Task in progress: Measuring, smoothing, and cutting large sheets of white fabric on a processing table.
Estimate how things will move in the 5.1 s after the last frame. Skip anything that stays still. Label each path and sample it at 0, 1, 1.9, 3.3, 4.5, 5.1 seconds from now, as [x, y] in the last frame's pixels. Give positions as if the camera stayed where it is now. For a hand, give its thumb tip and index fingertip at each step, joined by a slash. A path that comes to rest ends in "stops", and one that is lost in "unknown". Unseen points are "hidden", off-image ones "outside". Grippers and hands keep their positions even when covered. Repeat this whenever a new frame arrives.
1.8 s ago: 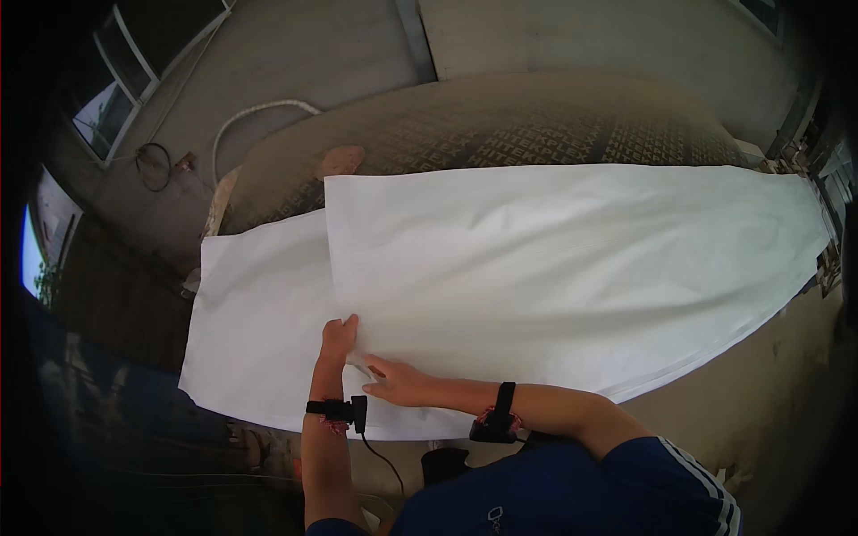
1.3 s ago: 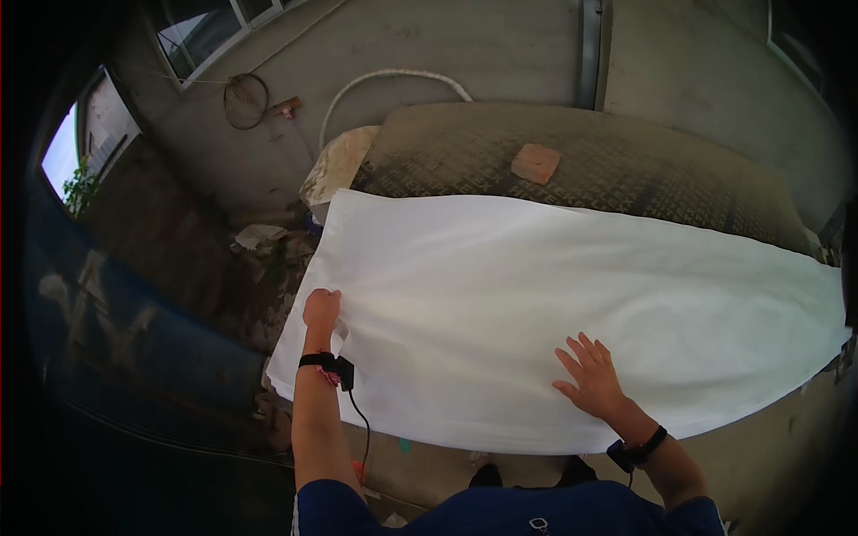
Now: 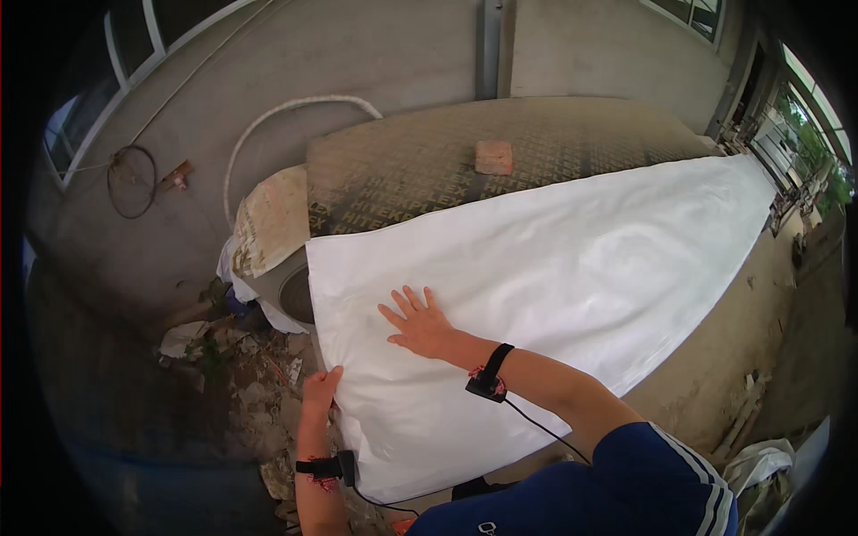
white fabric sheet: [536, 295] [605, 189] stops
metal wire cutter arm with handle: hidden [746, 167] [746, 167] [759, 187] [753, 192] [761, 180]
left hand: [338, 370]/[339, 386] [521, 302]/[522, 297] [757, 246]/[750, 240] [735, 193]/[730, 187] [741, 199]/[736, 194] [746, 204]/[743, 204]
right hand: [391, 338]/[384, 306] [713, 352]/[713, 338] [748, 355]/[744, 358] [774, 195]/[774, 195] [763, 213]/[764, 213] [752, 180]/[753, 176]

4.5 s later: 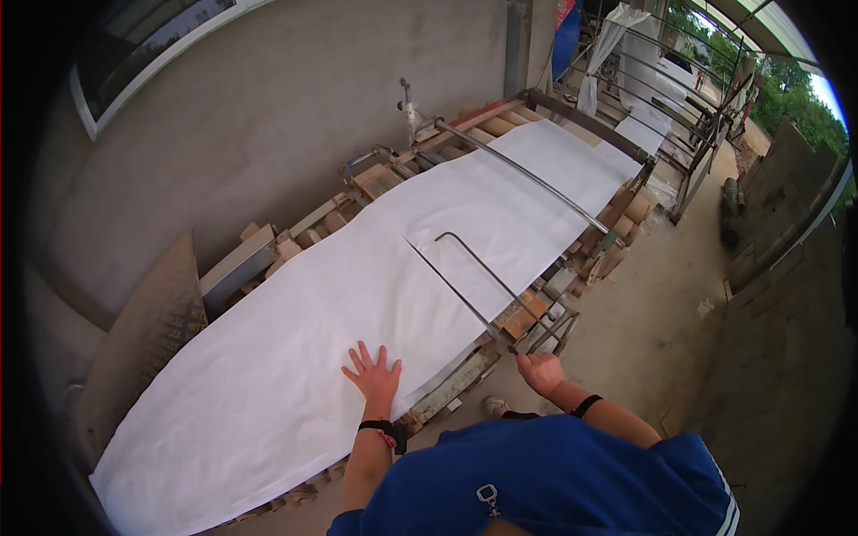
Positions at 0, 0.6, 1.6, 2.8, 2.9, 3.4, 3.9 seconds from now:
white fabric sheet: hidden [515, 190] [390, 266] [129, 488] [121, 497] hidden hidden
metal wire cutter arm with handle: [503, 288] [538, 228] stops
left hand: [398, 363]/[380, 351] [405, 382]/[400, 379] outside unknown
right hand: [524, 366]/[527, 368] [491, 256]/[499, 235] [325, 328]/[329, 313] [124, 487]/[126, 480] [118, 493]/[119, 486] unknown

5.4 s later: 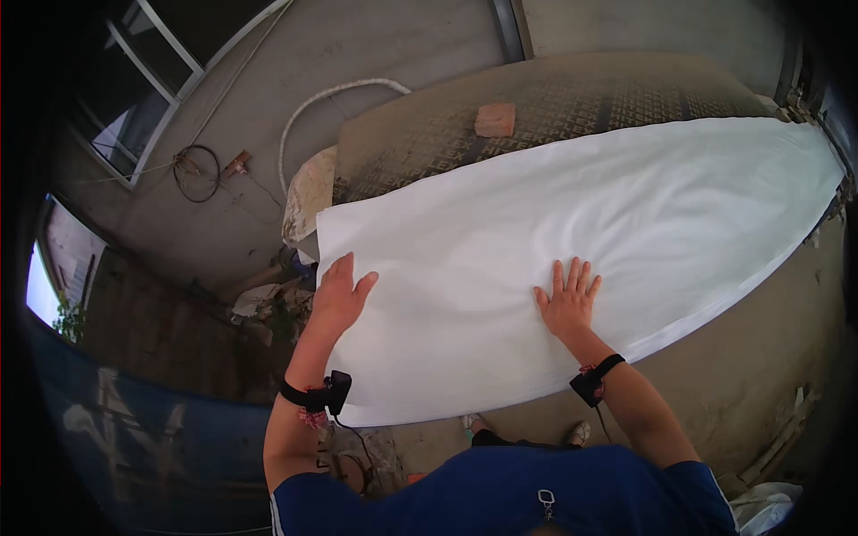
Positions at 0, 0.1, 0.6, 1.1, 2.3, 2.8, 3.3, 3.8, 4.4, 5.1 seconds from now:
white fabric sheet: [563, 248] [599, 236] [744, 191] [796, 162] [810, 150] [814, 142] hidden [798, 152] [793, 167] [798, 157]
left hand: [365, 273]/[343, 256] [444, 309]/[411, 287] [431, 347]/[411, 326] [738, 195]/[725, 178] [780, 178]/[773, 164] [801, 150]/[793, 143] [801, 163]/[795, 152] [803, 165]/[799, 154] unknown
right hand: [537, 287]/[557, 260] [535, 287]/[555, 259] [728, 221]/[735, 205] [739, 244]/[735, 226] [810, 175]/[807, 164] [810, 176]/[806, 166] unknown

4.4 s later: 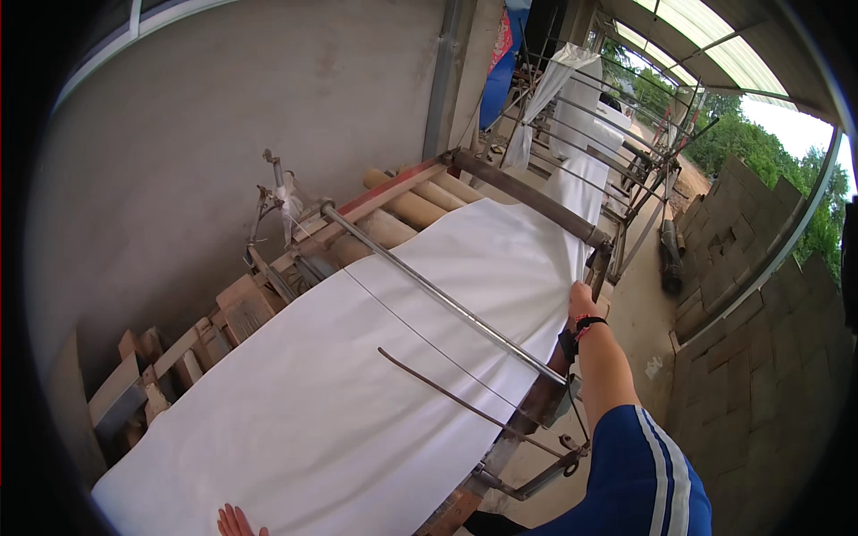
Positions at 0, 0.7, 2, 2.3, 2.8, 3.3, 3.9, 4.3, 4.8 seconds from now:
white fabric sheet: [335, 409] [282, 460] [181, 524] stops
metal wire cutter arm with handle: [483, 414] [483, 414] [483, 414] [453, 449] [403, 476] [394, 469] [416, 446] [432, 406] [432, 406]
right hand: [528, 290]/[524, 294] [531, 305]/[543, 300] [604, 343]/[583, 352] [579, 436]/[561, 437] outside outside [519, 484]/[519, 477] [372, 470]/[372, 448] [361, 398]/[361, 389]

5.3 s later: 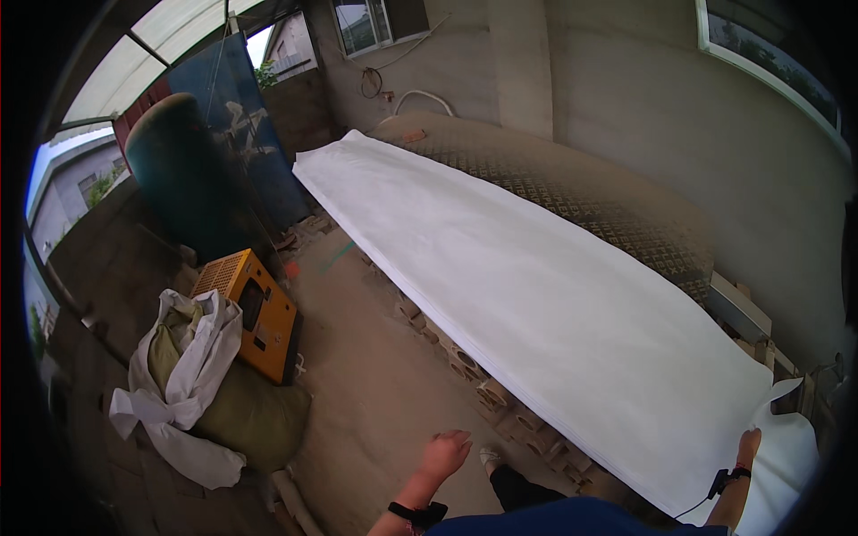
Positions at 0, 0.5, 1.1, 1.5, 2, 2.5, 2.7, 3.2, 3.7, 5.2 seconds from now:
white fabric sheet: [778, 462] [758, 487] [758, 487] [673, 411] [425, 182] [392, 190] [368, 181] [366, 176] [336, 155] [342, 181]
left hand: [470, 444]/[468, 436] [362, 265]/[358, 279] [359, 253]/[363, 264] [366, 264]/[373, 273] [331, 191]/[338, 194] [383, 206]/[393, 199] [370, 190]/[384, 184] [368, 163]/[369, 167] [346, 151]/[344, 154] [327, 169]/[327, 161]
right hand: [749, 432]/[753, 427] [728, 506]/[730, 512] outside [672, 365]/[683, 361] [425, 205]/[435, 192] [353, 210]/[364, 205] [355, 204]/[366, 198] [324, 192]/[331, 188] [302, 168]/[314, 165] [319, 208]/[332, 205]

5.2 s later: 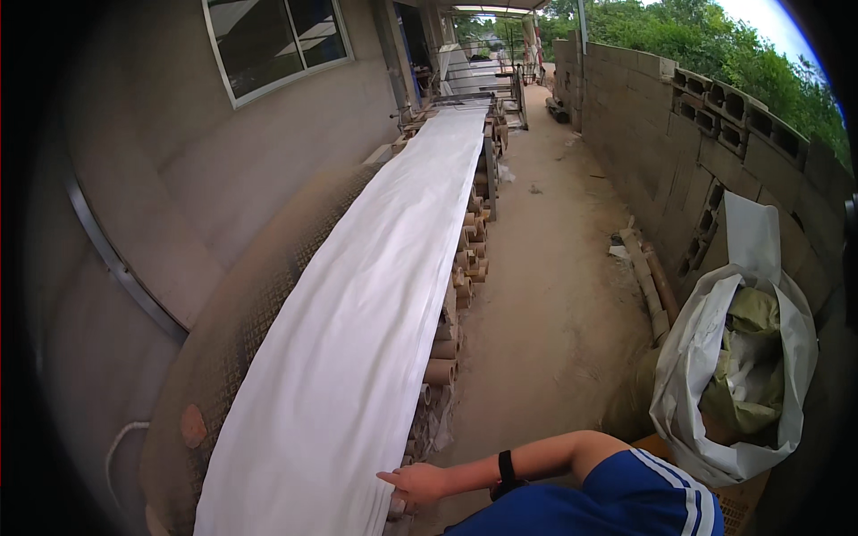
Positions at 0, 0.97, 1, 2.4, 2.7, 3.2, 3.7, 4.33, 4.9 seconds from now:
white fabric sheet: [362, 315] [385, 250] stops
metal wire cutter arm with handle: [463, 107] [463, 107] [463, 107] [463, 107] [474, 112] [473, 114] stops
left hand: outside [444, 204]/[428, 199] [442, 207]/[426, 203] [456, 152]/[446, 152] [460, 154]/[448, 154] [466, 150]/[454, 150] unknown
right hand: [392, 502]/[372, 481] [601, 320]/[600, 322] [600, 314]/[599, 316] [506, 113]/[508, 117] [495, 105]/[495, 109] [492, 121]/[491, 120] [494, 129]/[495, 127] [493, 111]/[493, 110] [455, 135]/[454, 134]

